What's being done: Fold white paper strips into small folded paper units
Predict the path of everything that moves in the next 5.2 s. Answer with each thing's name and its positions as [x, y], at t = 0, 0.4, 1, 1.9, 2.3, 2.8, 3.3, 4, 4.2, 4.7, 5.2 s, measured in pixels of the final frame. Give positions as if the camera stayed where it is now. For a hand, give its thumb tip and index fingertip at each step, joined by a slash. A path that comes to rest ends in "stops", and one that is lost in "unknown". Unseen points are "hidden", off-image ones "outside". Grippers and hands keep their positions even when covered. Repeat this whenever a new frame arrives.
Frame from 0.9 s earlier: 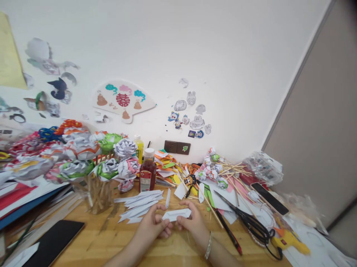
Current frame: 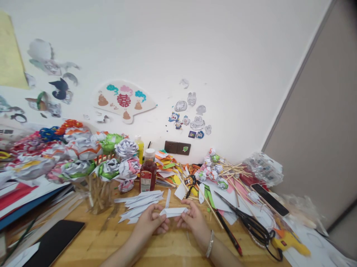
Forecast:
left hand: [169, 213]/[162, 211] [171, 217]/[165, 216] [171, 218]/[171, 218] [173, 218]/[168, 216] [169, 214]/[166, 210] [167, 209]/[164, 202] [166, 208]/[163, 212] [165, 207]/[161, 213] [165, 207]/[161, 213] [166, 209]/[162, 218] [165, 209]/[163, 219]
right hand: [180, 212]/[182, 204] [179, 216]/[179, 210] [177, 218]/[176, 216] [179, 215]/[182, 206] [182, 211]/[183, 205] [184, 209]/[183, 203] [182, 215]/[180, 208] [183, 216]/[180, 208] [183, 216]/[181, 208] [183, 210]/[182, 204] [184, 210]/[182, 203]

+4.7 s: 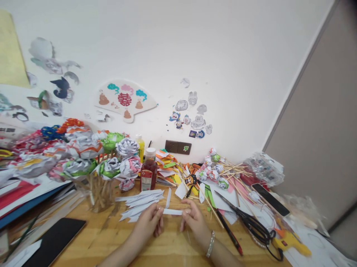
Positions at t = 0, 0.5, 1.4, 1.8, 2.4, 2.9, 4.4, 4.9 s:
folded white paper strip: [172, 212] [172, 212] [173, 230] [172, 230] [174, 223] [146, 199] hidden hidden
pointed white paper strip: [202, 193] [202, 193] [202, 193] [202, 193] [202, 193] [202, 193] [191, 194] [167, 213]
left hand: [166, 208]/[163, 217] [166, 208]/[164, 218] [176, 229]/[173, 240] [177, 230]/[177, 242] [176, 224]/[169, 234] [151, 202]/[151, 193] [164, 212]/[168, 212] [172, 214]/[170, 221]
right hand: [184, 210]/[183, 203] [184, 209]/[182, 202] [174, 229]/[171, 223] [174, 228]/[171, 216] [179, 217]/[179, 216] [193, 207]/[188, 205] [195, 201]/[189, 198] [174, 230]/[169, 220]

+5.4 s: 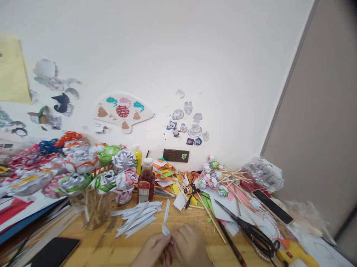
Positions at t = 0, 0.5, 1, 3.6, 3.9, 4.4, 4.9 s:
narrow folded white paper strip: hidden hidden hidden [186, 176] [145, 203] hidden hidden
left hand: [172, 232]/[174, 255] [169, 227]/[172, 248] [167, 226]/[166, 240] [166, 224]/[162, 245] [167, 225]/[164, 247] [156, 218]/[157, 232] [158, 220]/[159, 235]
right hand: [175, 238]/[173, 243] [174, 238]/[171, 237] [171, 239]/[175, 252] [184, 173]/[182, 169] [151, 196]/[148, 192] [181, 178]/[179, 178] [187, 181]/[186, 179]

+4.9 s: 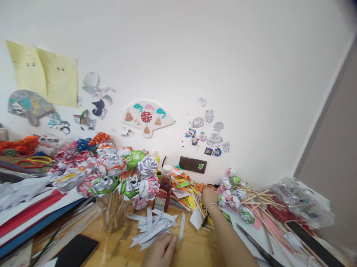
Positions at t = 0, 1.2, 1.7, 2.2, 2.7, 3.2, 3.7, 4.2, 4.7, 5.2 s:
white paper sheet: [250, 237] [250, 237] [250, 237] [250, 237] [250, 237] [250, 237] [250, 237] [250, 237] [256, 239] [271, 250]
left hand: [175, 235]/[175, 254] [178, 244]/[180, 253] [178, 245]/[180, 255] [178, 246]/[180, 255] outside/[193, 255] outside/[194, 251] outside/[192, 251] stops

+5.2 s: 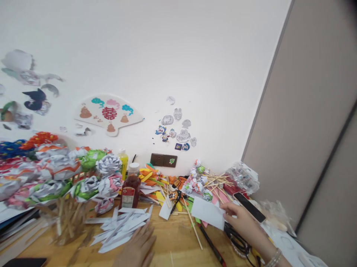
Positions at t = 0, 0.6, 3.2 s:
white paper sheet: [209, 212] [165, 248] [168, 246]
left hand: [152, 253]/[159, 236] [148, 248]/[156, 230] [153, 239]/[154, 240]
right hand: [225, 215]/[218, 212] [180, 238]/[173, 237] [177, 232]/[173, 227]

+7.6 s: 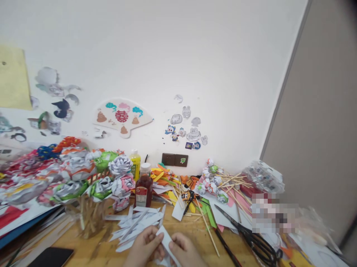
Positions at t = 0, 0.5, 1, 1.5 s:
white paper sheet: [167, 245] [169, 252] [172, 258] [168, 254]
left hand: [165, 232]/[160, 240] [166, 233]/[163, 246] [171, 247]/[166, 257] [165, 235]/[160, 251]
right hand: [170, 241]/[169, 248] [170, 244]/[171, 251] [169, 249]/[173, 258] [169, 246]/[168, 259]

